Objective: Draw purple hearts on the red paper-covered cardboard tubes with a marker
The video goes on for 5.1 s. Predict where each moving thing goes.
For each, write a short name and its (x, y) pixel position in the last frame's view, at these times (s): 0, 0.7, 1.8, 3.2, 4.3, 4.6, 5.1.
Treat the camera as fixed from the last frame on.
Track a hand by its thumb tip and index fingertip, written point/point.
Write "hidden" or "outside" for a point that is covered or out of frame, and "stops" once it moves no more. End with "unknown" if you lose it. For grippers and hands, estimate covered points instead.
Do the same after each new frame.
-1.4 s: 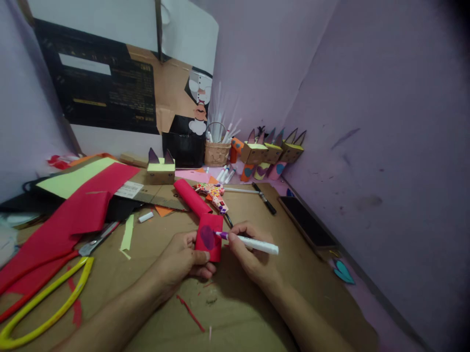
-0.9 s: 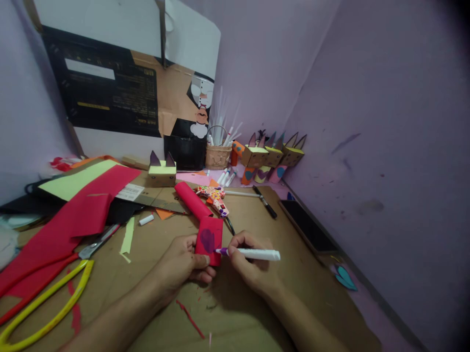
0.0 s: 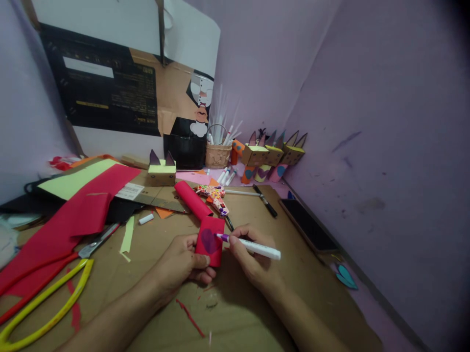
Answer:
right hand: (232, 239)/(230, 244) (234, 239)/(233, 245) (232, 245)/(232, 254) (233, 245)/(232, 253) (235, 237)/(233, 245) (234, 244)/(233, 251) (236, 235)/(235, 241)

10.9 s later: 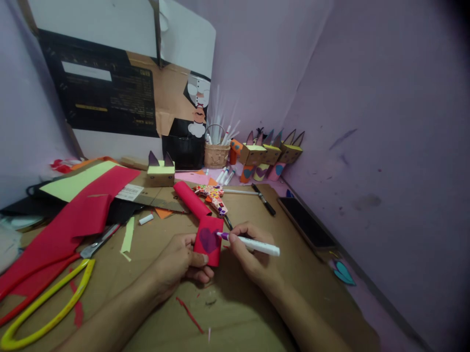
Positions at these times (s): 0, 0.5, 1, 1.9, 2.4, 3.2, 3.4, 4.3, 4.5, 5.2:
red paper-covered cardboard tube: (209, 241) (208, 240) (208, 241) (209, 240) (209, 241) (208, 240) (209, 241) (214, 243) (220, 260) (219, 253)
purple marker with white barrel: (248, 242) (249, 248) (249, 246) (247, 252) (245, 253) (254, 244) (254, 246) (252, 223) (237, 228) (242, 231)
left hand: (216, 260)/(213, 252) (215, 261)/(213, 251) (215, 260)/(212, 253) (217, 260)/(214, 251) (218, 260)/(214, 251) (215, 260)/(213, 252) (216, 260)/(213, 252) (216, 267)/(216, 257) (216, 284)/(222, 272) (232, 268)/(219, 264)
right hand: (230, 237)/(230, 242) (231, 243)/(231, 250) (231, 240)/(230, 245) (229, 246)/(228, 254) (228, 249)/(227, 256) (236, 238)/(236, 247) (235, 241)/(235, 249) (239, 220)/(236, 212) (239, 232)/(224, 217) (229, 234)/(229, 221)

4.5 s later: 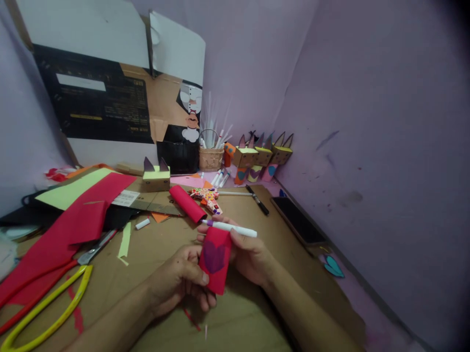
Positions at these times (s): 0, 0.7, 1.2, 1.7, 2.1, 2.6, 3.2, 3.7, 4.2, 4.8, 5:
red paper-covered cardboard tube: (214, 259) (214, 253) (207, 245) stops
purple marker with white barrel: (230, 228) (235, 231) (253, 220) (247, 234) (242, 235) (241, 236) (241, 240) (243, 236) stops
left hand: (211, 282)/(216, 270) (226, 267)/(215, 263) (220, 257)/(210, 262) (218, 255)/(212, 256) stops
right hand: (231, 232)/(218, 218) (223, 234)/(223, 222) (241, 214)/(237, 210) (228, 229)/(227, 232) (225, 231)/(222, 234) (224, 233)/(221, 235) (223, 236)/(223, 245) (225, 231)/(223, 235) (225, 234)/(224, 241) (227, 231)/(226, 236) (227, 231)/(225, 236)

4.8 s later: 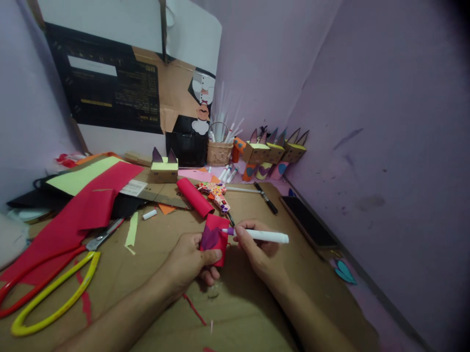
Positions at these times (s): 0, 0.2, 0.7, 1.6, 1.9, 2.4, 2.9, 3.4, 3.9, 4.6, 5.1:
red paper-covered cardboard tube: (215, 241) (215, 241) (214, 241) (215, 240) (215, 241) (215, 240) (215, 240) (215, 240) (215, 239) (215, 238) (227, 244)
purple marker with white barrel: (255, 234) (254, 234) (254, 235) (254, 235) (253, 235) (255, 236) (253, 236) (252, 237) (254, 235) (262, 223) (251, 225)
left hand: (226, 252)/(218, 252) (226, 253)/(218, 252) (225, 252)/(218, 251) (228, 252)/(218, 252) (225, 252)/(219, 251) (225, 252)/(218, 252) (225, 253)/(218, 251) (227, 253)/(220, 252) (227, 251)/(218, 251) (225, 250)/(217, 252) (236, 262)/(231, 253)
right hand: (237, 227)/(235, 232) (237, 227)/(234, 232) (236, 229)/(234, 236) (236, 230)/(234, 236) (235, 230)/(233, 237) (236, 230)/(233, 237) (236, 230)/(232, 233) (235, 230)/(232, 233) (237, 229)/(234, 234) (248, 213)/(245, 208) (228, 227)/(235, 216)

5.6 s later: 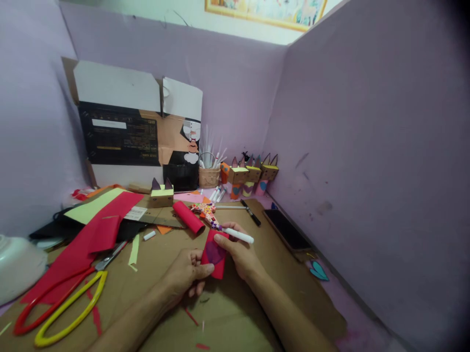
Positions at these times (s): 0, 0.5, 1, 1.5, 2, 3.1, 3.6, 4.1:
red paper-covered cardboard tube: (214, 254) (210, 253) stops
purple marker with white barrel: (235, 233) (232, 234) (239, 245) (237, 250) (235, 252) (235, 253) stops
left hand: (220, 264)/(215, 271) (220, 268)/(213, 269) (212, 263)/(208, 260) (211, 271)/(213, 266) (211, 269)/(212, 265) stops
right hand: (216, 237)/(223, 228) (220, 231)/(222, 225) (227, 236)/(223, 242) (224, 244)/(224, 246) (222, 248)/(220, 246) (223, 249)/(222, 253) (225, 250)/(225, 255) (225, 251)/(224, 258)

